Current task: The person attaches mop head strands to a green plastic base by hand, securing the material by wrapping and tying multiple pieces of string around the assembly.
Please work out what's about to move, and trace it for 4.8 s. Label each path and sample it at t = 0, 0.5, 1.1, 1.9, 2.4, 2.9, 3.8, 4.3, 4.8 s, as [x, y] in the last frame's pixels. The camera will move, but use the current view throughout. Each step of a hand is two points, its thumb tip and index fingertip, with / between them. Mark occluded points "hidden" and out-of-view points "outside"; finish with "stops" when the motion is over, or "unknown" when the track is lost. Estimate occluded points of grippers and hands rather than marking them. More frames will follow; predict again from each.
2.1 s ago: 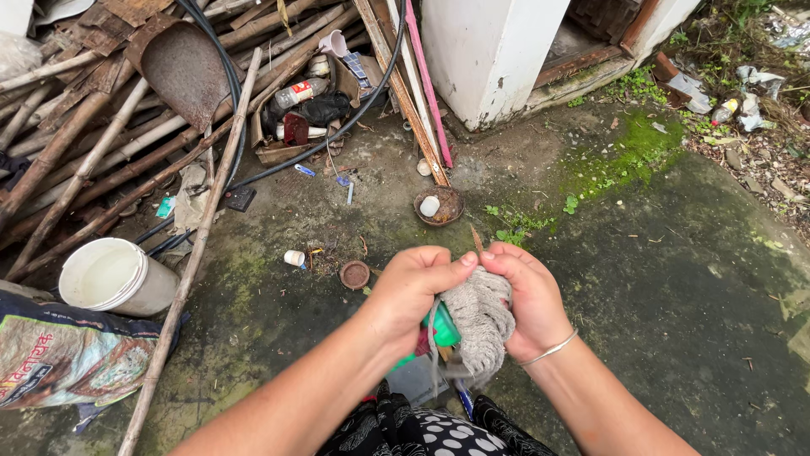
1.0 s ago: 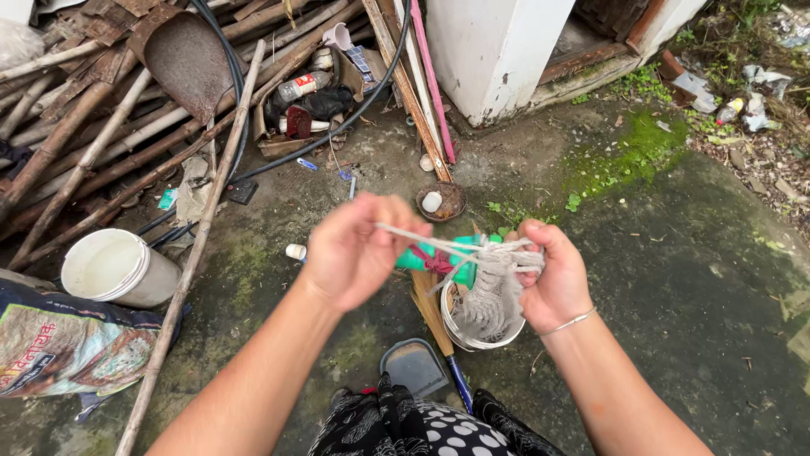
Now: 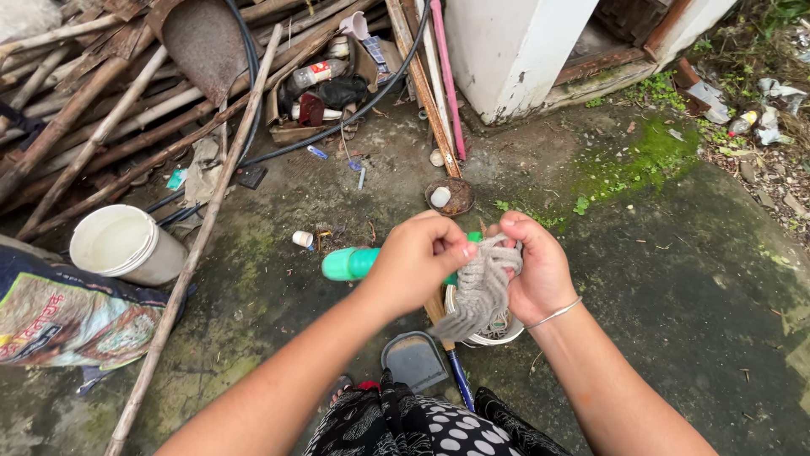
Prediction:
green plastic mop base: [370, 263] [400, 309] [328, 280] [338, 309] [344, 303] [338, 302] [313, 303] [353, 296] [352, 284]
bunch of grey mop strands: [482, 285] [450, 307] [425, 286] [396, 255] [370, 225] [366, 229] [354, 247] [351, 231] [300, 222]
left hand: [473, 254]/[461, 253] [453, 254]/[415, 272] [352, 213]/[322, 227] [389, 224]/[399, 232] [373, 215]/[376, 228] [369, 227]/[371, 227] [366, 226]/[371, 235] [346, 208]/[351, 210] [306, 199]/[310, 205]
right hand: [507, 224]/[513, 239] [470, 228]/[481, 244] [449, 224]/[462, 251] [391, 187]/[396, 176] [385, 231]/[395, 230] [388, 210]/[388, 227] [363, 223]/[367, 219] [377, 191]/[371, 198] [342, 233]/[338, 249]

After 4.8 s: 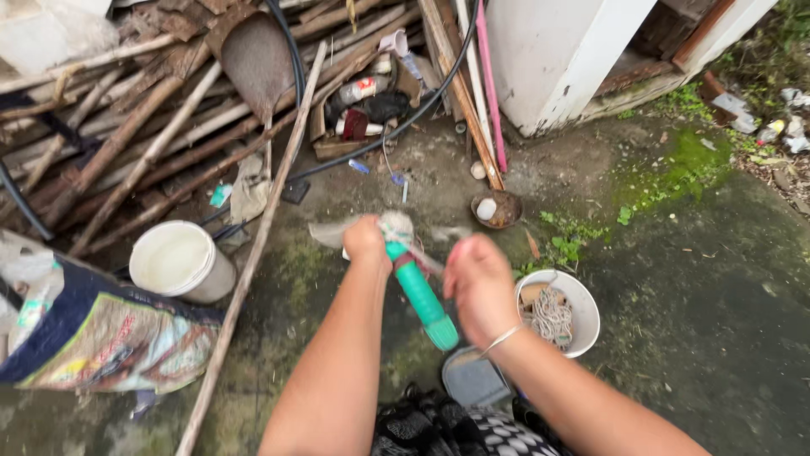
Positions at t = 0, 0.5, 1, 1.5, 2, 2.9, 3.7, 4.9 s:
green plastic mop base: [419, 291] [412, 274] [423, 279] [436, 292] [447, 294] [453, 303] [411, 309] [421, 304]
bunch of grey mop strands: [386, 228] [440, 225] [451, 222] [443, 234] [460, 236] [455, 231] [434, 253] [433, 240]
left hand: [374, 206]/[378, 212] [433, 197]/[439, 206] [442, 197]/[447, 209] [417, 204]/[422, 211] [438, 194]/[453, 205] [401, 182]/[417, 201] [397, 182]/[407, 212] [400, 180]/[408, 208]
right hand: [456, 239]/[452, 256] [467, 212]/[471, 220] [473, 205]/[478, 212] [473, 202]/[472, 215] [513, 212]/[508, 220] [527, 202]/[503, 219] [519, 235]/[516, 246] [439, 273]/[451, 290]

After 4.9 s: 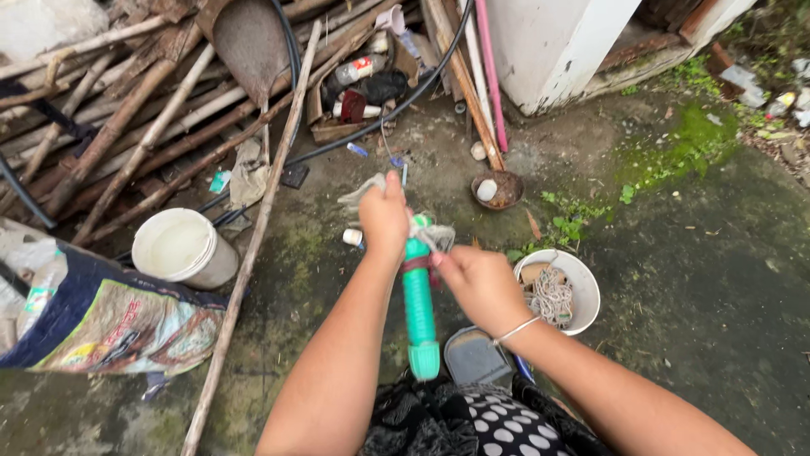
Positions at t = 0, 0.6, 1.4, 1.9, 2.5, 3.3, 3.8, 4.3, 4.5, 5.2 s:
green plastic mop base: [419, 296] [449, 309] [446, 318] [411, 292] [438, 269] [532, 279] [559, 260] [518, 255] [489, 254] [518, 249]
bunch of grey mop strands: [428, 233] [428, 216] [439, 246] [431, 259] [389, 256] [499, 257] [539, 221] [486, 241] [471, 229] [522, 211]
grey mop string: hidden hidden [470, 266] [492, 264] [613, 256] hidden hidden hidden hidden hidden
grey mop string: hidden hidden hidden hidden hidden hidden hidden [603, 217] [620, 211] [612, 260]
left hand: [394, 174]/[403, 201] [431, 179]/[428, 203] [453, 226]/[435, 236] [414, 194]/[391, 202] [426, 206]/[407, 204] [495, 253]/[491, 234] [544, 236]/[530, 211] [491, 219]/[477, 198] [467, 218]/[455, 194] [486, 215]/[483, 191]
right hand: [434, 266]/[447, 282] [442, 252]/[459, 242] [493, 275]/[498, 278] [565, 283]/[569, 296] [631, 252]/[639, 250] [599, 279]/[599, 270] [549, 235]/[552, 240] [662, 221]/[659, 227] [708, 211]/[701, 214] [619, 253]/[630, 258]

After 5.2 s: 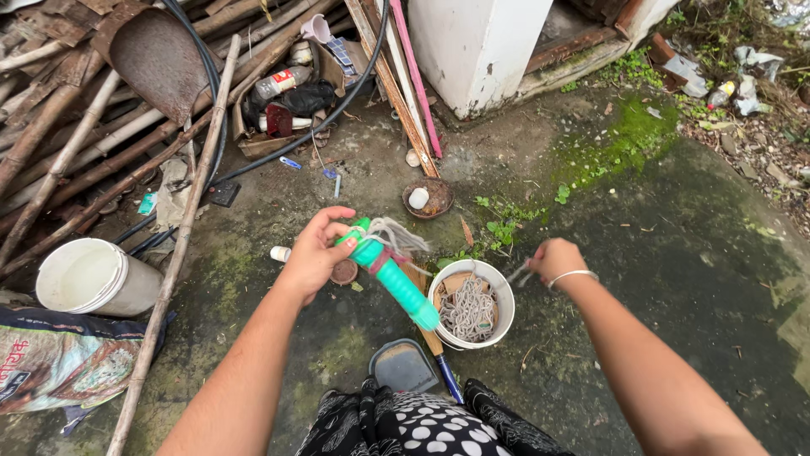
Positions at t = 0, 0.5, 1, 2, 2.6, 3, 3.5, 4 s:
green plastic mop base: [391, 275] [396, 309] [363, 344] [342, 347] [342, 350] [354, 350] [366, 334] [376, 328]
bunch of grey mop strands: [395, 236] [405, 256] [390, 289] [378, 297] [386, 305] [397, 303] [402, 288] [400, 277]
grey mop string: hidden hidden [380, 235] [405, 261] [388, 238] [505, 198] [588, 257] [507, 285]
left hand: [356, 242]/[355, 217] [363, 238]/[370, 220] [362, 239]/[362, 256] [357, 237]/[366, 254] [359, 253]/[373, 240] [386, 271]/[386, 273] [388, 240]/[379, 260] [376, 237]/[366, 258]
right hand: [527, 265]/[539, 269] [448, 239]/[448, 234] [395, 227]/[397, 226] [421, 185]/[430, 179] [396, 225]/[403, 224] [588, 136]/[581, 147] [600, 227]/[591, 224] [524, 277]/[524, 272]

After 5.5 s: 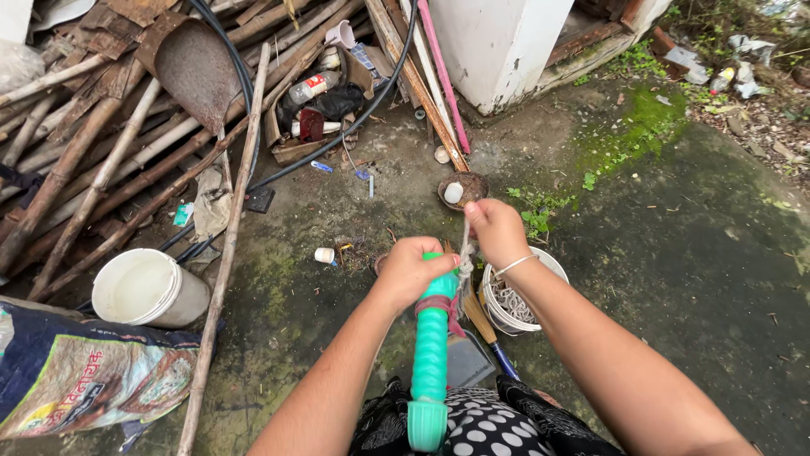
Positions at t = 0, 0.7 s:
green plastic mop base: [433, 339] [410, 341]
bunch of grey mop strands: [464, 263] [452, 279]
left hand: [458, 260]/[440, 273] [428, 254]/[417, 266]

